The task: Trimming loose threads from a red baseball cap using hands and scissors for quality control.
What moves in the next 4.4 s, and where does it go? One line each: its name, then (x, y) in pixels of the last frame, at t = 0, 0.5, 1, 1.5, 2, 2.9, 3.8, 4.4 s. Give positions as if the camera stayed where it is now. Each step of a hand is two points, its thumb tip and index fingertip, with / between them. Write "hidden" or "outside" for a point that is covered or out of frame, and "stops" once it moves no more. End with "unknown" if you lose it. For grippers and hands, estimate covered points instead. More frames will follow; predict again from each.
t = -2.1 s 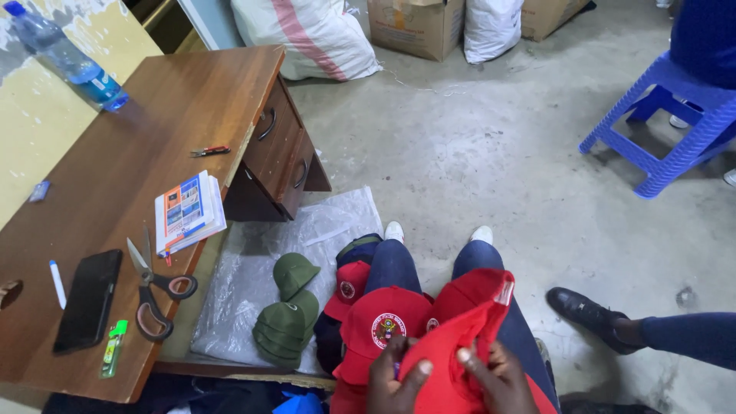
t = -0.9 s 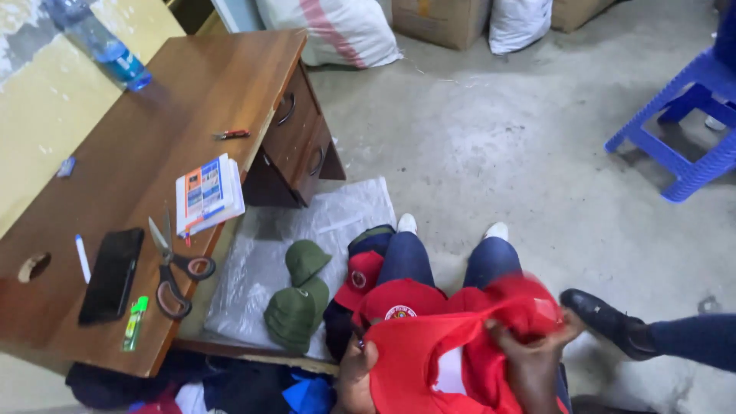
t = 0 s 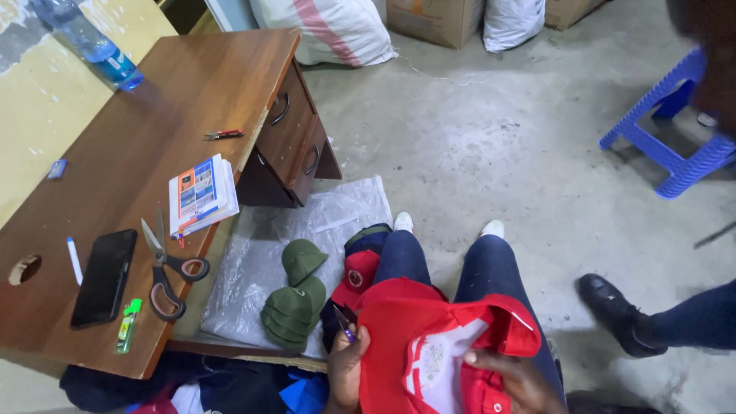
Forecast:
red baseball cap with embroidered emblem: (443, 351) (450, 354) (455, 356) (475, 365) (467, 361) (470, 372) stops
purple-handled thread snips: (345, 325) (350, 340) (362, 336) outside (452, 384) (457, 385) (463, 382) (467, 380)
left hand: (364, 335)/(370, 326) (371, 338)/(373, 331) (378, 333)/(381, 319) (451, 388)/(466, 356) (472, 396)/(455, 332) (461, 392)/(454, 358) (462, 392)/(464, 363) (457, 389)/(466, 362)
right hand: (475, 359)/(469, 338) (491, 361)/(483, 350) (493, 365)/(494, 348) (494, 373)/(489, 350) (495, 379)/(490, 352) (504, 386)/(499, 371) (513, 393)/(513, 364) (513, 391)/(513, 361)

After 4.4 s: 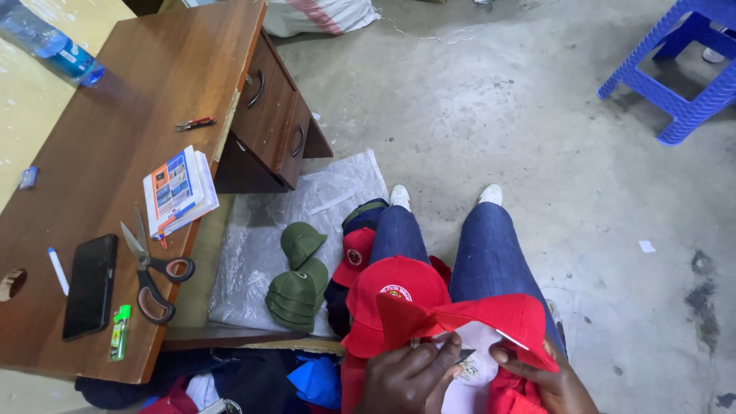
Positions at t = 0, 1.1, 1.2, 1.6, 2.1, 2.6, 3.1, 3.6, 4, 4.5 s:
red baseball cap with embroidered emblem: (469, 345) (481, 328) (474, 339) (471, 337) (476, 337) (476, 338) (469, 340) (465, 347) (470, 351) (472, 350)
purple-handled thread snips: (458, 358) (460, 354) (447, 368) (456, 375) (461, 377) (468, 379) (465, 369) (456, 374) (470, 403) (469, 400)
left hand: (449, 366)/(456, 340) (461, 361)/(458, 331) (449, 373)/(445, 344) (458, 379)/(449, 348) (461, 382)/(453, 353) (465, 384)/(457, 353) (459, 376)/(458, 353) (459, 387)/(455, 356) (468, 411)/(469, 381) (465, 409)/(462, 381)

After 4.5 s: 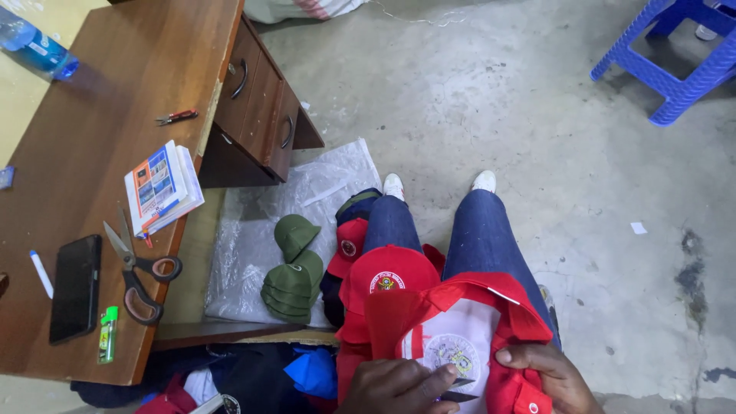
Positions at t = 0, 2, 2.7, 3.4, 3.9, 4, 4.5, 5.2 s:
red baseball cap with embroidered emblem: (460, 339) (449, 325) (424, 331) (454, 329) (470, 335) (470, 336) (463, 332) (456, 337)
purple-handled thread snips: (454, 391) hidden (320, 340) (424, 391) (455, 374) (460, 380) (462, 375) (452, 388)
left hand: (451, 399)/(448, 372) (346, 360)/(350, 333) (343, 329)/(343, 295) (453, 377)/(433, 328) (460, 385)/(457, 347) (465, 387)/(459, 351) (464, 388)/(461, 356) (457, 395)/(446, 367)
right hand: (509, 359)/(496, 339) (529, 366)/(514, 366) (479, 377)/(478, 365) (489, 351)/(480, 317) (505, 362)/(490, 322) (507, 364)/(494, 323) (496, 355)/(482, 330) (498, 359)/(485, 343)

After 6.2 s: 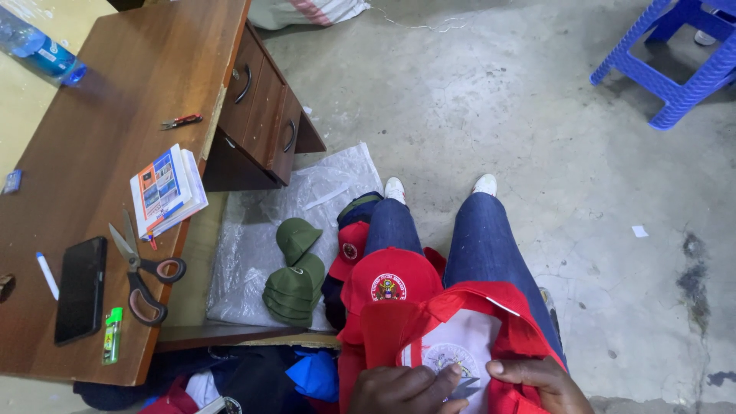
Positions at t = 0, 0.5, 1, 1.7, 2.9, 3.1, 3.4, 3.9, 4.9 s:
right hand: (503, 388)/(492, 370) (507, 375)/(487, 350) (505, 377)/(491, 343) (506, 378)/(493, 340) (499, 382)/(502, 330) (499, 382)/(502, 330) (501, 382)/(499, 329) (500, 381)/(501, 328) (503, 378)/(501, 336)

